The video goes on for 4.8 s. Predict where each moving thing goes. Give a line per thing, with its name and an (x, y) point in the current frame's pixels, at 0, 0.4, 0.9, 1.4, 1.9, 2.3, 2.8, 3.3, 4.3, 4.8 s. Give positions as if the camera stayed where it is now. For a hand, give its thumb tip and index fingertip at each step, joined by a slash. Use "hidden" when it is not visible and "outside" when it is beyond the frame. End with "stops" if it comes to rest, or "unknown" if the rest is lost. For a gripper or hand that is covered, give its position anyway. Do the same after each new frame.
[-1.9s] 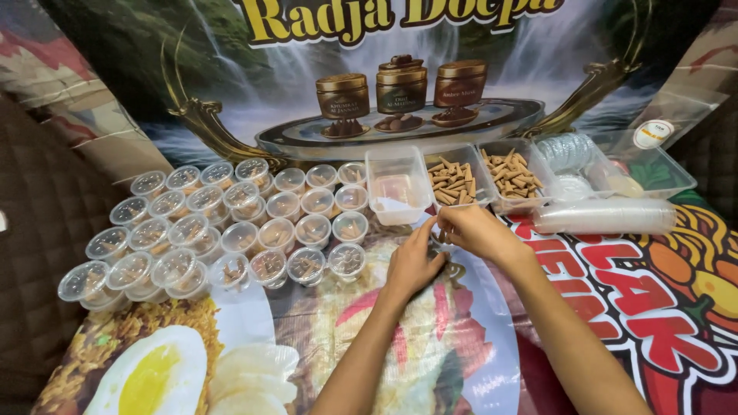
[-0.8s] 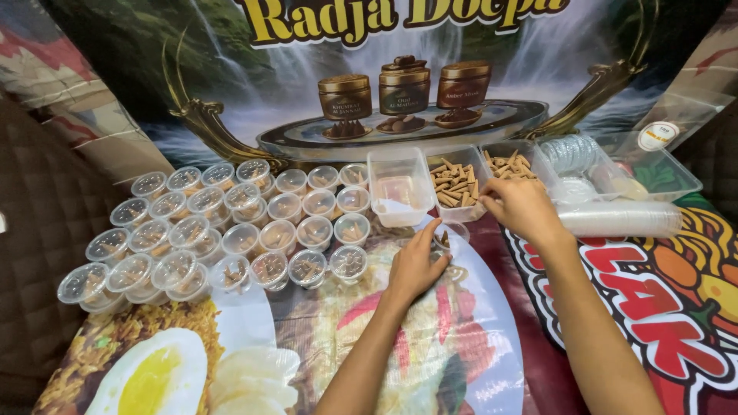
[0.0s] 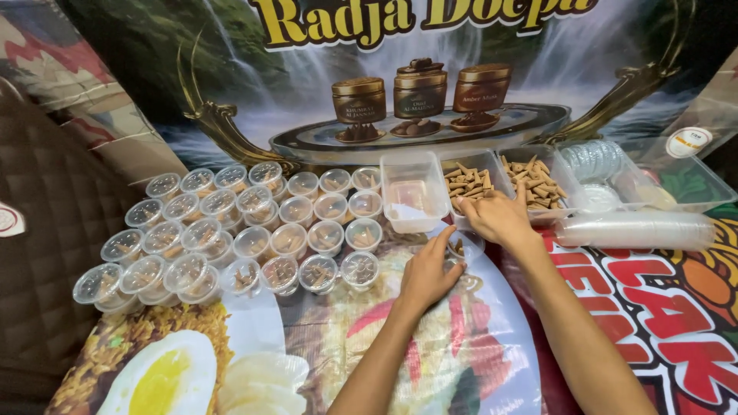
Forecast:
small clear plastic cup with incense cones: (457, 248) (460, 247) (462, 249) (461, 247) (504, 254) (590, 266) (594, 262) (593, 264) (452, 248) (454, 246)
round silver foil lid: hidden hidden hidden hidden hidden hidden hidden (637, 157) (476, 260) (467, 273)
left hand: (463, 267)/(455, 227) (462, 267)/(455, 226) (465, 267)/(457, 225) (463, 267)/(456, 226) (501, 277)/(501, 239) (582, 288)/(581, 246) (590, 283)/(585, 241) (585, 288)/(584, 244) (453, 270)/(441, 229) (460, 258)/(459, 254)
right hand: (461, 200)/(470, 216) (461, 195)/(468, 204) (480, 240)/(469, 226) (475, 248)/(473, 240) (521, 260)/(519, 255) (607, 252)/(602, 245) (620, 160)/(622, 147) (645, 151)/(649, 140) (485, 244)/(486, 238) (471, 257)/(470, 248)

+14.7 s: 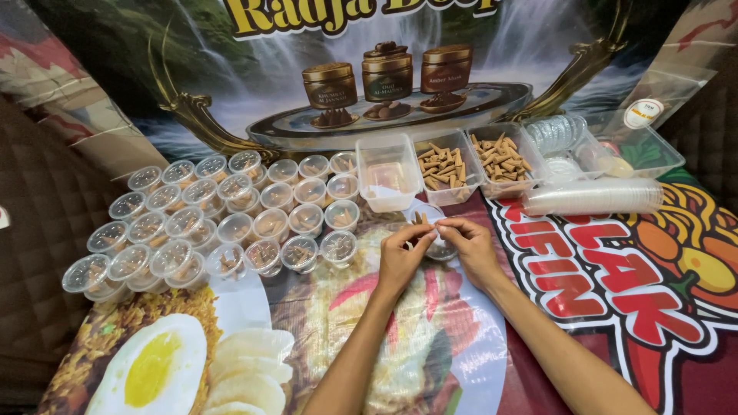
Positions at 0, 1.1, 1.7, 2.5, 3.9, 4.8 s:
small clear plastic cup with incense cones: (422, 217) (422, 217) (422, 217) (422, 217) (425, 228) (421, 236)
round silver foil lid: (441, 246) (436, 242) (441, 245) (438, 243) (436, 229) (425, 229)
left hand: (436, 234)/(435, 226) (428, 229)/(428, 222) (439, 237)/(437, 222) (433, 233)/(432, 222) (436, 242)/(431, 224) (428, 232)/(420, 208)
right hand: (438, 227)/(435, 218) (442, 224)/(442, 217) (439, 226)/(440, 219) (440, 226)/(441, 219) (444, 224)/(437, 204) (432, 239)/(430, 221)

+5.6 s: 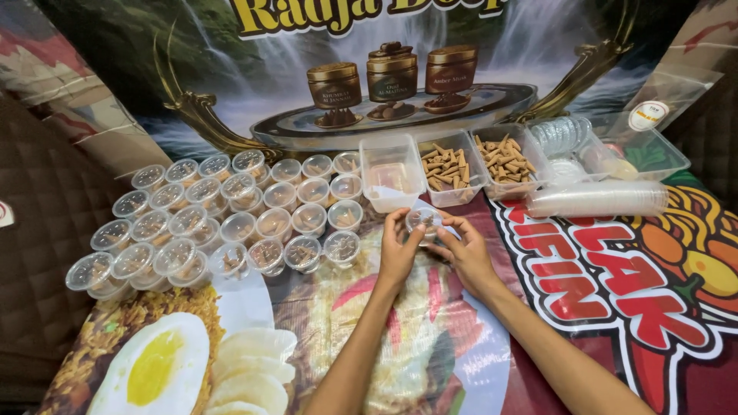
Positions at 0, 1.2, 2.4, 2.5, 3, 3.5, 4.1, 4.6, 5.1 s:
left hand: (422, 227)/(406, 207) (428, 231)/(419, 208) (416, 221)/(419, 213) (425, 225)/(424, 213) (419, 223)/(415, 213) (428, 231)/(419, 209) (433, 236)/(429, 213) (422, 225)/(423, 214) (416, 223)/(415, 215)
right hand: (439, 230)/(444, 225) (428, 240)/(439, 210) (431, 241)/(439, 222) (428, 244)/(436, 215) (431, 240)/(439, 222) (428, 241)/(436, 219) (424, 249)/(434, 218) (426, 247)/(434, 217) (428, 245)/(436, 223)

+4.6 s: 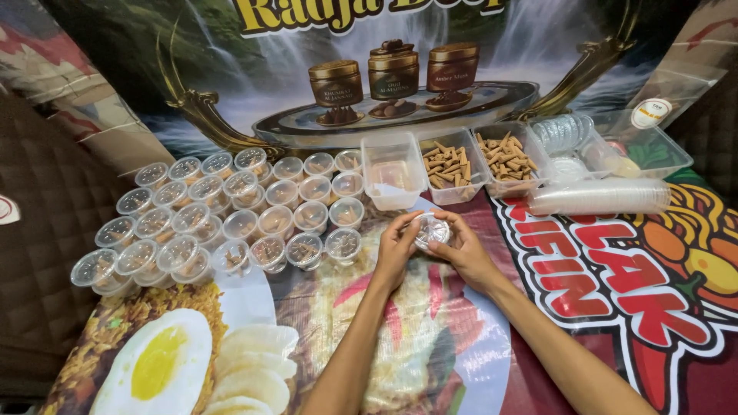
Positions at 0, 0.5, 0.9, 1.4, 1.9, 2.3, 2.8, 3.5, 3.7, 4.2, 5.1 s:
left hand: (422, 222)/(424, 211) (417, 220)/(415, 212) (431, 234)/(426, 209) (416, 218)/(422, 212) (411, 218)/(414, 210) (431, 231)/(424, 209) (417, 218)/(423, 213) (423, 224)/(425, 213) (430, 232)/(423, 207) (414, 217)/(418, 211) (425, 223)/(424, 210)

